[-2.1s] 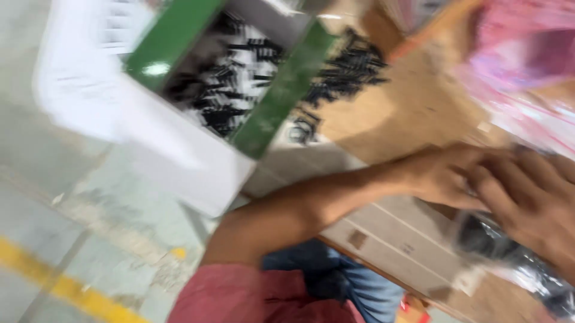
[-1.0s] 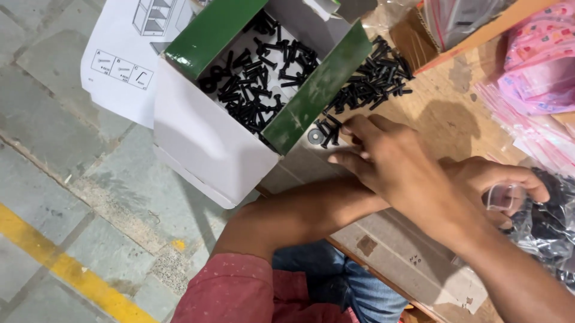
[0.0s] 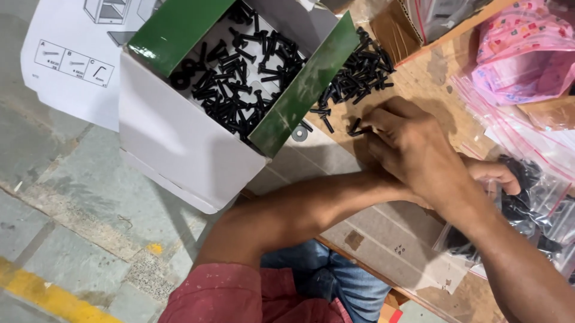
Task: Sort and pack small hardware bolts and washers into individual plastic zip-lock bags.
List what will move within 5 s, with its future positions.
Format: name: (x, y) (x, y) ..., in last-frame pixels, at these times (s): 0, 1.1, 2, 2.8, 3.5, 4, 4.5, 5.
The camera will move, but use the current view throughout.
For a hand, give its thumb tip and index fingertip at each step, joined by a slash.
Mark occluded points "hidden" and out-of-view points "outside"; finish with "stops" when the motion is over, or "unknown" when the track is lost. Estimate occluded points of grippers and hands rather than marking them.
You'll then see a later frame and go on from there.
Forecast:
small clear zip-lock bag of bolts: (486, 190) (485, 190) hidden (489, 192) (481, 201) (487, 197) (477, 199) (485, 201)
small bunch of black bolts: (359, 128) (518, 190) hidden hidden hidden hidden hidden hidden
small bunch of black bolts: (322, 117) (322, 117) (322, 117) (313, 128) (487, 155) (503, 194) hidden hidden
black countersunk bolt: hidden hidden hidden hidden (336, 126) (336, 126) (336, 126) (323, 136)
left hand: (490, 215)/(513, 195) (492, 214)/(511, 183) (478, 208)/(491, 193) (486, 217)/(522, 189) (500, 217)/(526, 200) (495, 220)/(518, 190) (485, 222)/(502, 195) (486, 224)/(514, 201)
right hand: (369, 143)/(364, 129) (534, 207)/(534, 180) (415, 174)/(409, 148) (327, 140)/(311, 117) (481, 172)/(489, 146) (558, 220)/(537, 178) (557, 211)/(520, 169) (348, 148)/(333, 125)

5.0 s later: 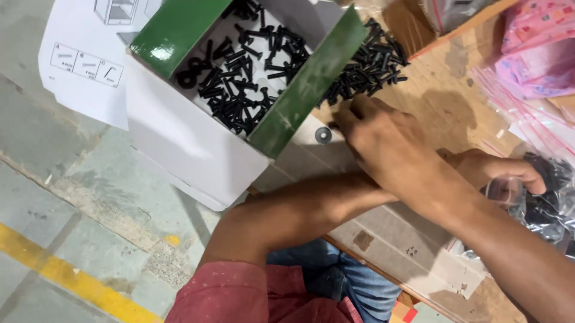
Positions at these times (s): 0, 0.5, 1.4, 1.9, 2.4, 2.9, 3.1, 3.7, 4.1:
small clear zip-lock bag of bolts: (505, 193) (513, 181) (494, 191) (496, 192) (475, 194) (492, 194) (489, 192) (492, 190) (497, 194)
black countersunk bolt: (334, 126) (386, 133) (505, 151) hidden hidden hidden hidden hidden hidden
black countersunk bolt: hidden hidden hidden (435, 90) (402, 78) (409, 73) (402, 71) (549, 166) (531, 191)
left hand: (505, 217)/(536, 193) (510, 214)/(542, 184) (505, 219)/(511, 196) (506, 215)/(527, 182) (486, 215)/(504, 173) (493, 216)/(505, 178) (495, 213)/(504, 175) (500, 214)/(513, 184) (502, 217)/(529, 184)
right hand: (359, 137)/(343, 113) (366, 115)/(334, 86) (538, 158)/(527, 139) outside/(547, 176) (413, 97)/(411, 77) (417, 91)/(427, 75) (405, 83)/(411, 65) (547, 172)/(557, 150) (546, 210)/(540, 183)

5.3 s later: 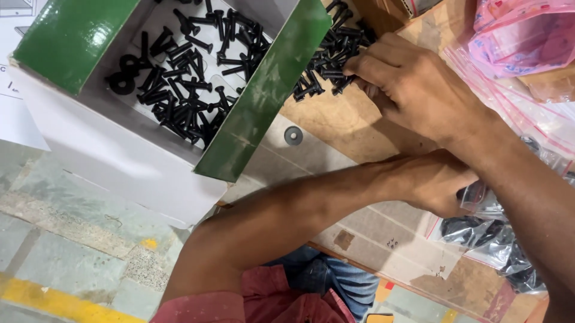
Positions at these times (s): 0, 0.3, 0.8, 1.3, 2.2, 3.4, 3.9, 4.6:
small clear zip-lock bag of bolts: (473, 196) (471, 196) (473, 195) (473, 181) (477, 173) (478, 183) (477, 175) (484, 182)
black countersunk bolt: (343, 85) (340, 90) (376, 101) (501, 149) (482, 165) hidden hidden hidden
black countersunk bolt: hidden hidden hidden hidden hidden (383, 67) (537, 150) hidden
black countersunk bolt: hidden hidden hidden hidden hidden (361, 74) (385, 101) (385, 101)
left hand: (471, 217)/(496, 175) (465, 219)/(492, 176) (465, 211)/(489, 187) (478, 205)/(497, 180) (490, 200)/(522, 160) (484, 196)/(484, 160) (486, 203)/(499, 174) (492, 207)/(520, 168)
right hand: (371, 95)/(349, 69) (361, 92)/(349, 75) (401, 119)/(391, 99) (535, 176)/(559, 157) (550, 193)/(550, 176) (388, 81)/(383, 66) outside (540, 213)/(529, 174)

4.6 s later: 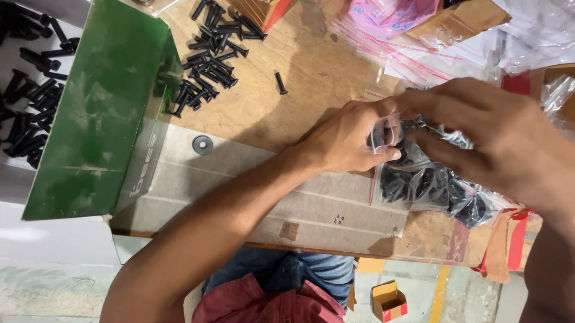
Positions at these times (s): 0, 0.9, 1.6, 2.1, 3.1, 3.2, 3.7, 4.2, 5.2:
small clear zip-lock bag of bolts: (385, 134) (388, 146) (384, 143) (381, 141) (366, 140) (364, 142) (349, 141) (351, 138) (346, 130)
black countersunk bolt: (280, 83) (242, 69) (239, 56) (398, 139) hidden hidden hidden hidden hidden
left hand: (398, 155)/(409, 111) (394, 157)/(396, 119) (388, 157)/(391, 131) (391, 162)/(406, 124) (378, 157)/(398, 70) (368, 158)/(394, 67) (350, 142)/(380, 70) (348, 105)/(383, 65) (356, 120)/(367, 70)
right hand: (419, 149)/(394, 116) (247, 81)/(242, 65) (246, 71)/(241, 51) (422, 145)/(414, 130) (403, 140)/(396, 119) (399, 143)/(394, 121) (386, 131)/(385, 124) (390, 136)/(385, 131) (366, 125)/(371, 121)

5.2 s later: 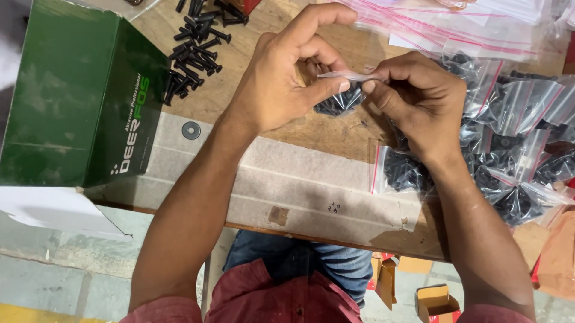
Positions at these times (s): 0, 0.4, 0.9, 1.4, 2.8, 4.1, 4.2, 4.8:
left hand: (350, 81)/(348, 19) (350, 82)/(346, 21) (350, 87)/(350, 32) (348, 83)/(346, 45) (341, 77)/(329, 34) (338, 78)/(323, 34) (344, 82)/(330, 32) (345, 83)/(332, 29)
right hand: (369, 88)/(374, 82) (366, 88)/(372, 86) (361, 94)/(365, 91) (363, 93)/(365, 93) (356, 94)/(364, 92) (357, 96)/(363, 91) (357, 95)/(363, 92) (359, 94)/(368, 93)

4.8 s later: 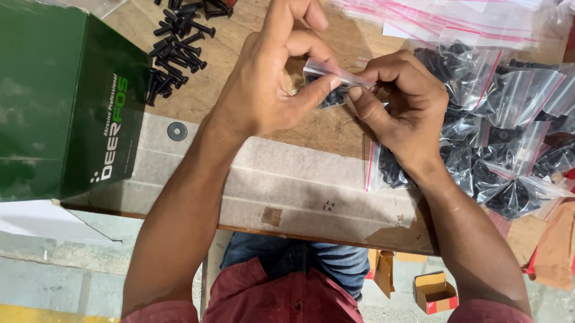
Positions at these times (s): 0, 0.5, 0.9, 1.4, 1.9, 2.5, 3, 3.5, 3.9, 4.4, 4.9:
small clear zip-lock bag of bolts: (330, 84) (330, 87) (331, 87) (334, 92) (334, 90) (338, 93) (344, 98) (349, 88) (351, 90) (402, 84) (414, 60)
left hand: (340, 78)/(322, 20) (335, 73)/(309, 45) (331, 72)/(309, 26) (341, 83)/(324, 36) (345, 97)/(340, 26) (345, 88)/(337, 23) (344, 86)/(337, 13) (365, 111)/(372, 79) (365, 116)/(367, 66) (367, 115)/(375, 49) (364, 119)/(368, 59)
right hand: (356, 88)/(366, 86) (356, 90)/(361, 89) (363, 87)/(371, 87) (358, 89)/(359, 79) (352, 91)/(358, 86) (350, 89)/(364, 90) (350, 94)/(356, 86) (364, 87)/(382, 78) (353, 96)/(369, 86) (407, 74)/(413, 68) (456, 33)/(454, 36)

